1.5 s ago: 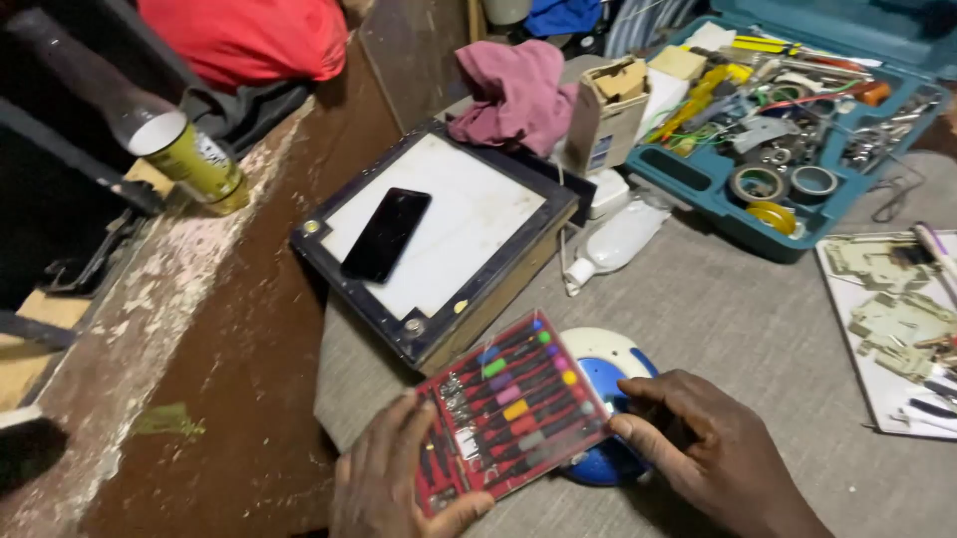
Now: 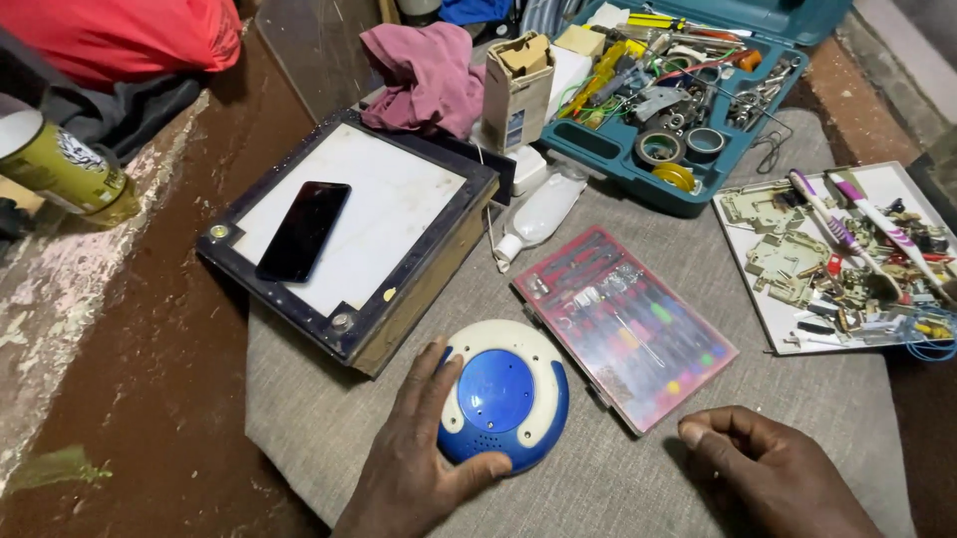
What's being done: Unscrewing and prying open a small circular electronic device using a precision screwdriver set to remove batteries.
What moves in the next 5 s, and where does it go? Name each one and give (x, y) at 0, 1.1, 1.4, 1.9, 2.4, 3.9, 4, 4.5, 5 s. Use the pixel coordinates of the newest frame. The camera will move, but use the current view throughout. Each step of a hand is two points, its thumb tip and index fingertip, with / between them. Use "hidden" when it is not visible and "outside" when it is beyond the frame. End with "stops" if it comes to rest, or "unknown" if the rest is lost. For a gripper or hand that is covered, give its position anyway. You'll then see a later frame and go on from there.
red screwdriver set case: (622, 329) (654, 331) (646, 340) (649, 342) (651, 345) (644, 350) stops
clear plastic case lid: (624, 327) (558, 335) (527, 261) (597, 163) (623, 185) (598, 201) stops
round blue and white device: (501, 396) (502, 392) (502, 392) (502, 392) (502, 392) (498, 380) stops
left hand: (507, 465)/(460, 356) (604, 422)/(561, 346) (557, 361)/(518, 311) (567, 124)/(582, 88) (548, 260)/(552, 224) (430, 377)/(442, 355) (427, 378)/(442, 351) (428, 375)/(444, 352) (429, 368)/(443, 353)
right hand: (691, 433)/(679, 437) (603, 473)/(644, 370) (769, 397)/(755, 370) (741, 409)/(742, 390) (748, 403)/(750, 393) (543, 477)/(543, 431) (544, 475)/(542, 433) stops

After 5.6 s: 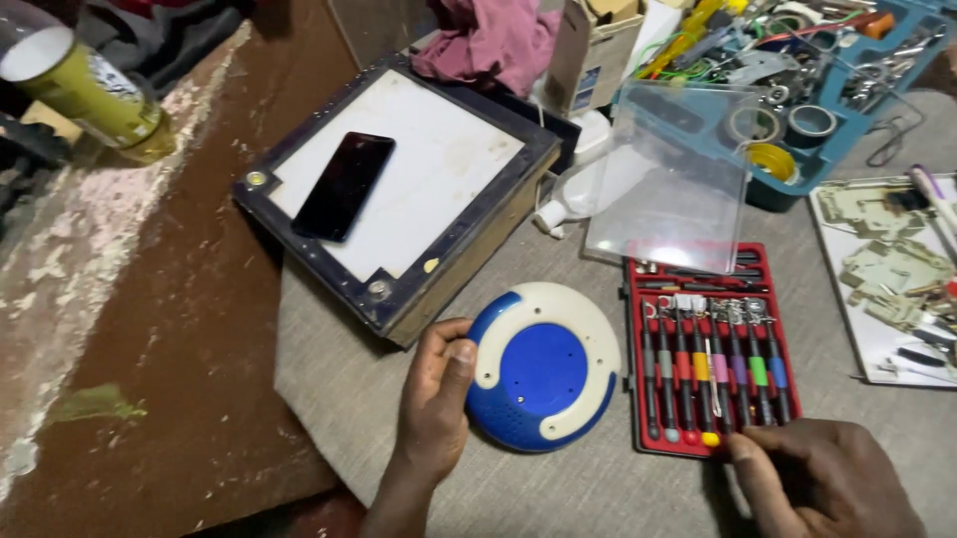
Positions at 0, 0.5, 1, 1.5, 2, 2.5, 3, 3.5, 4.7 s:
left hand: (467, 346)/(478, 327) (464, 349)/(473, 328) (460, 348)/(468, 327) (464, 351)/(478, 329) (463, 345)/(471, 324) (465, 346)/(478, 327) (472, 351)/(485, 330) (471, 353)/(487, 332) (452, 328)/(464, 316)
right hand: (724, 442)/(734, 440) (781, 460)/(782, 429) (724, 452)/(746, 420) (762, 439)/(753, 414) (782, 382)/(774, 390) (688, 318)/(662, 295) (650, 313)/(647, 304) (664, 325)/(659, 300) (780, 441)/(775, 416)

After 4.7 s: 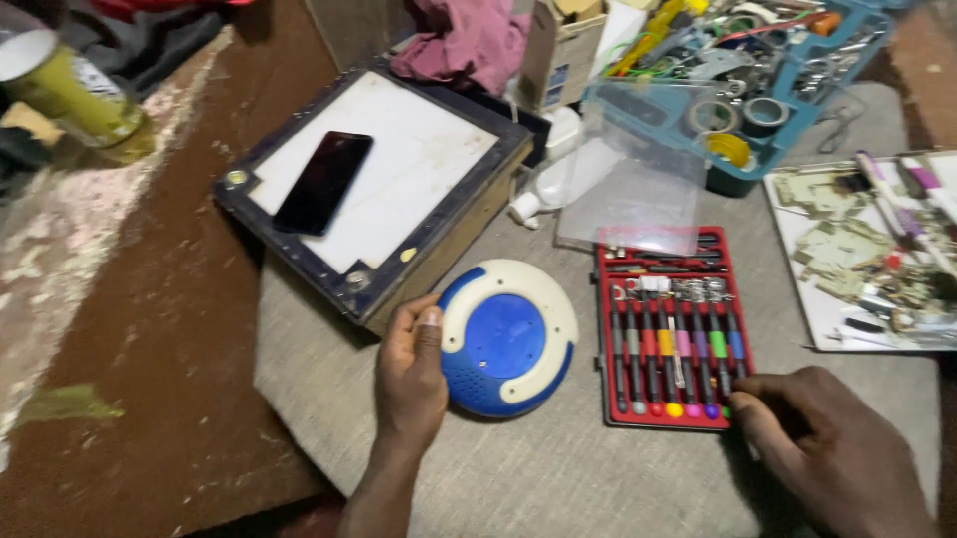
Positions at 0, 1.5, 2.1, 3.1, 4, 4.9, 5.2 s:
left hand: (430, 314)/(443, 304) (429, 313)/(443, 302) (435, 315)/(447, 302) (463, 323)/(448, 301) (655, 322)/(635, 312) (657, 314)/(627, 315) (659, 326)/(639, 286)
right hand: (745, 411)/(740, 388) (586, 312)/(613, 279) (705, 312)/(702, 309) (676, 323)/(698, 324) (664, 405)/(676, 386) (764, 385)/(756, 364) (754, 380)/(742, 364)

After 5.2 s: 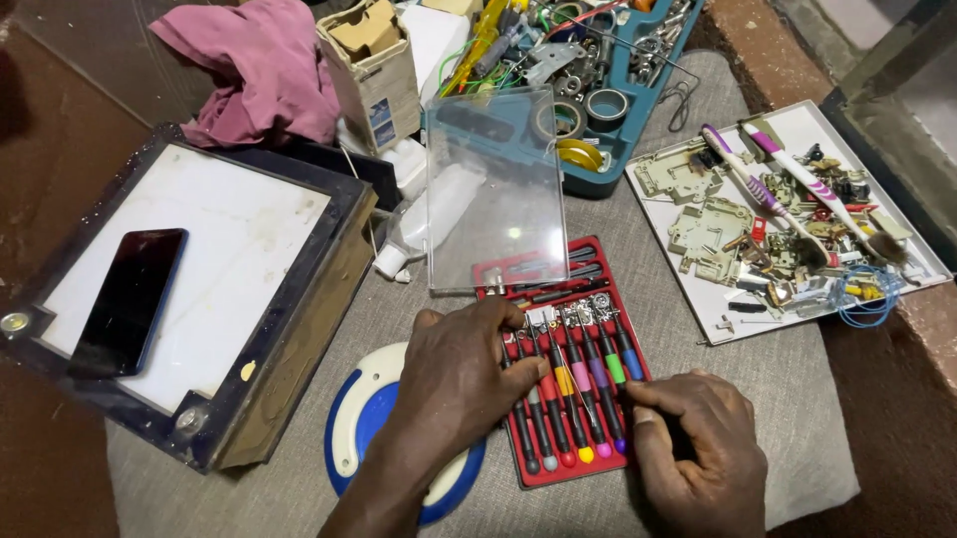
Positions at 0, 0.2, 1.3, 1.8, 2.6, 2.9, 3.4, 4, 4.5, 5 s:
red screwdriver set case: (564, 360) (561, 360) (563, 360) (563, 360) (558, 359) (555, 363) (554, 362) (549, 371) stops
left hand: (549, 365)/(521, 324) (547, 366)/(529, 301) (543, 341)/(544, 311) (534, 341)/(526, 319) (538, 365)/(547, 363) (501, 340)/(506, 356) (479, 344)/(495, 321) (490, 346)/(494, 336) (504, 357)/(517, 326) (493, 344)/(494, 354)
right hand: (649, 407)/(633, 393) (646, 408)/(629, 394) (626, 428)/(607, 415) (621, 431)/(606, 417) (646, 407)/(637, 390) (636, 424)/(625, 389) (638, 407)/(623, 380) (630, 403)/(616, 381) stops

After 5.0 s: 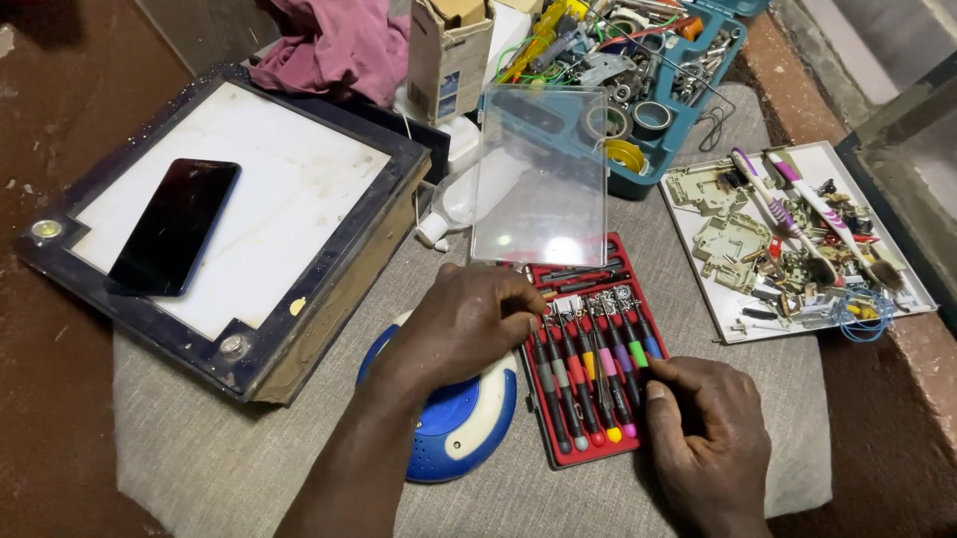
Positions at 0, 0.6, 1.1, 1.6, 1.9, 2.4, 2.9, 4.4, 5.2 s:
pink-capped precision screwdriver: (610, 368) (610, 368) (610, 368) (610, 368) (610, 368) (611, 367) (614, 370) (541, 474) (538, 483)
left hand: (540, 317)/(539, 327) (545, 325)/(555, 293) (553, 325)/(554, 306) (550, 325)/(547, 315) (554, 321)/(565, 322) (573, 311)/(588, 301) (572, 297)/(599, 287) (414, 386)/(370, 365) (399, 395)/(369, 341)
right hand: (657, 389)/(653, 366) (631, 432)/(633, 414) (624, 432)/(622, 422) (629, 436)/(625, 416) (648, 415)/(645, 400) (625, 415)/(638, 379) (624, 412)/(630, 381) (547, 491)/(562, 469) (540, 498)/(559, 473)

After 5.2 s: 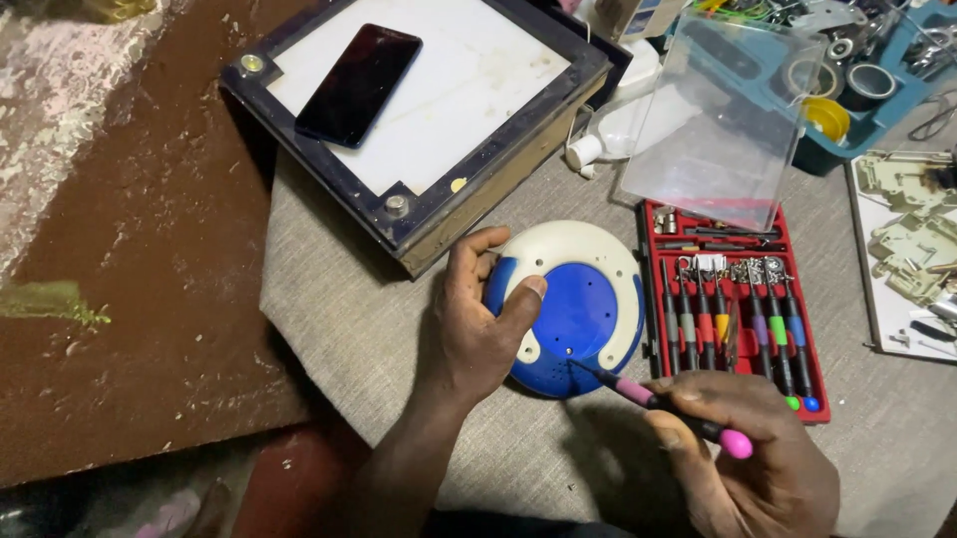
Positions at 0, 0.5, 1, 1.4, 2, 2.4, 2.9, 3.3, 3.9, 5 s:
pink-capped precision screwdriver: (655, 403) (606, 505) (749, 327) (780, 257) (741, 358) (701, 395) (684, 378) (682, 367) (679, 373) (644, 366)
left hand: (537, 285)/(507, 233) (532, 282)/(510, 236) (534, 285)/(505, 237) (533, 294)/(512, 242) (524, 297)/(488, 253) (539, 308)/(495, 241) (540, 309)/(496, 241) (541, 308)/(497, 240) (540, 306)/(496, 241) (537, 295)/(488, 237)
right hand: (657, 417)/(687, 398) (578, 510)/(556, 484) (729, 321)/(730, 307) (756, 254)/(751, 252) (759, 360)/(750, 341) (697, 401)/(709, 379) (681, 382)/(689, 367) (678, 366)/(695, 356) (666, 373)/(688, 366) (639, 371)/(658, 363)

